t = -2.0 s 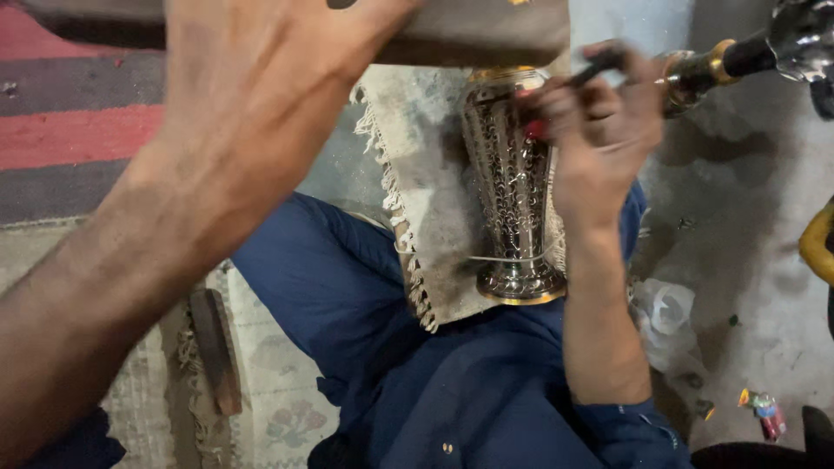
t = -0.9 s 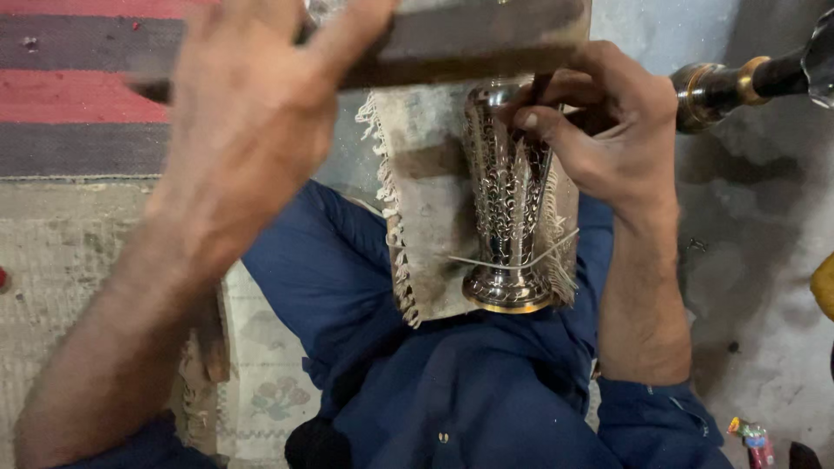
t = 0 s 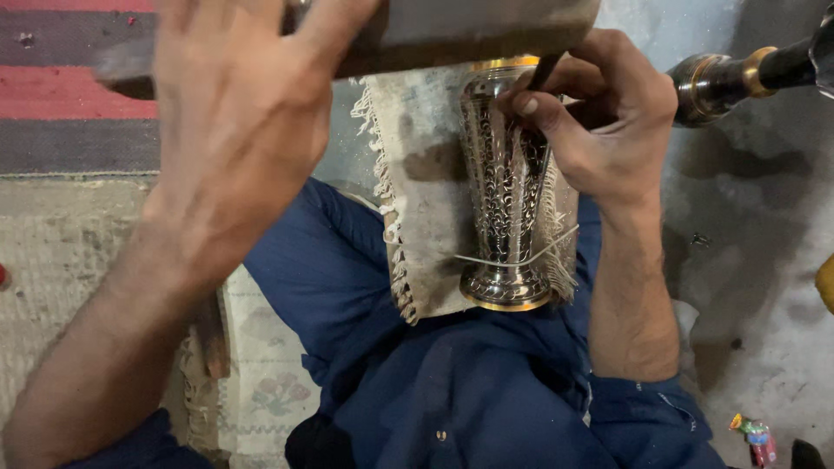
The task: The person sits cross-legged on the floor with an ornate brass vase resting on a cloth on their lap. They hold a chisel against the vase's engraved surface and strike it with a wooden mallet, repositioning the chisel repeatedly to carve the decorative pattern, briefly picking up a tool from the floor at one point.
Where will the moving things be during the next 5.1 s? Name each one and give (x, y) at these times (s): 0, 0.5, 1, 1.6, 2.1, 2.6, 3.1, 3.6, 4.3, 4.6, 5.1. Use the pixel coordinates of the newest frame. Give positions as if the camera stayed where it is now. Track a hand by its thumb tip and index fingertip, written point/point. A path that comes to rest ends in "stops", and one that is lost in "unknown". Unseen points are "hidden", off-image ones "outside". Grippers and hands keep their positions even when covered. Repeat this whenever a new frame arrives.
wooden mallet: (365, 39) (350, 20) (374, 26) (380, 23) (330, 76) (339, 64) (340, 63) (346, 51) (365, 35) (330, 31) (378, 33)
dark metal chisel: (540, 76) (539, 69) (534, 75) (534, 76) (594, 45) (545, 50) (548, 46) (547, 44) (540, 50) (538, 51) (533, 57)
left hand: (316, 86)/(334, 13) (327, 54)/outside (321, 48)/outside (319, 61)/outside (390, 128)/(343, 20) (359, 108)/(318, 12) (309, 95)/(329, 5) (331, 86)/(331, 28) (316, 67)/(340, 14) (321, 68)/(335, 12) (329, 69)/(335, 5)
right hand: (528, 92)/(547, 50) (528, 93)/(542, 48) (526, 95)/(537, 48) (523, 97)/(536, 54) (562, 65)/(585, 12) (531, 81)/(545, 31) (531, 60)/(546, 9) (538, 70)/(550, 28) (527, 74)/(543, 27) (522, 75)/(538, 21) (519, 74)/(530, 31)

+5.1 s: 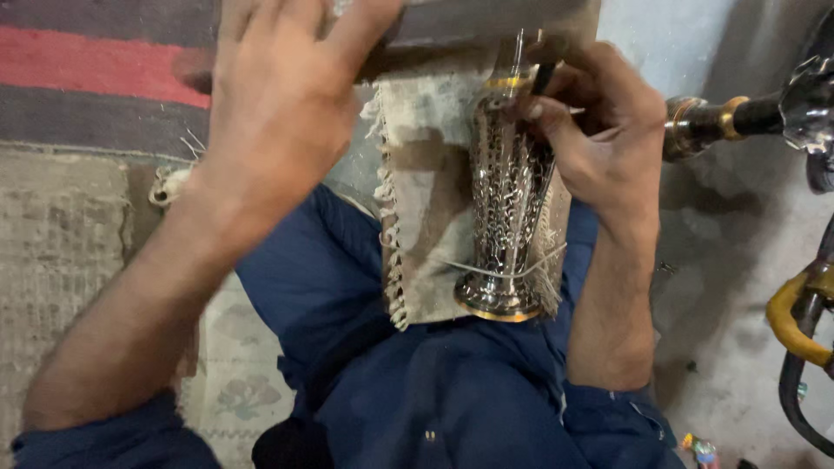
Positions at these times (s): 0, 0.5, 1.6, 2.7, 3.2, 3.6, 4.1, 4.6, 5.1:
wooden mallet: (397, 39) (390, 48) (320, 20) (341, 17) (391, 9) (402, 23) outside (337, 82) (351, 178)
dark metal chisel: (540, 81) (537, 79) (536, 83) (548, 80) (537, 82) (527, 86) (528, 81) (626, 73) (618, 73)
left hand: (343, 68)/(361, 6) (327, 71)/outside (326, 45)/outside (311, 42)/outside (310, 28)/outside (339, 33)/outside (317, 13)/outside (315, 145)/(315, 61) (345, 213)/(351, 149)
right hand: (525, 95)/(540, 56) (529, 103)/(544, 63) (532, 113)/(543, 58) (535, 96)/(557, 58) (526, 103)/(540, 62) (515, 105)/(532, 63) (522, 110)/(544, 52) (611, 85)/(618, 65) (576, 44)/(603, 31)

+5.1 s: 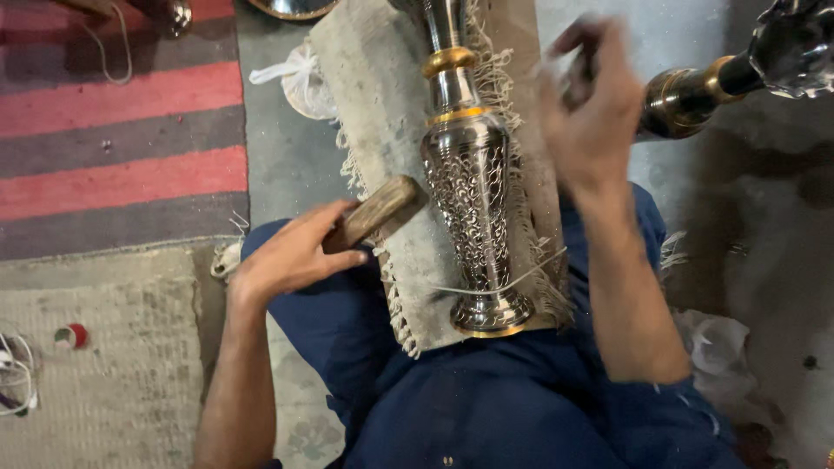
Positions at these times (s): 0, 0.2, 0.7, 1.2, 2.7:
wooden mallet: (362, 224) (355, 230) (355, 230) (355, 230) (370, 102)
dark metal chisel: (580, 72) (581, 145) (583, 267) (657, 271) (537, 123)
engraved brass vase: (467, 182) (467, 182) (463, 170) (467, 164) (483, 186)
left hand: (363, 256)/(358, 199) (430, 266)/(433, 247) (534, 338)/(549, 342) (538, 315)/(543, 306) (368, 184)/(344, 111)
right hand: (530, 59)/(552, 40) (498, 116)/(525, 83) (553, 257)/(570, 240) (637, 265)/(640, 258) (511, 131)/(547, 102)

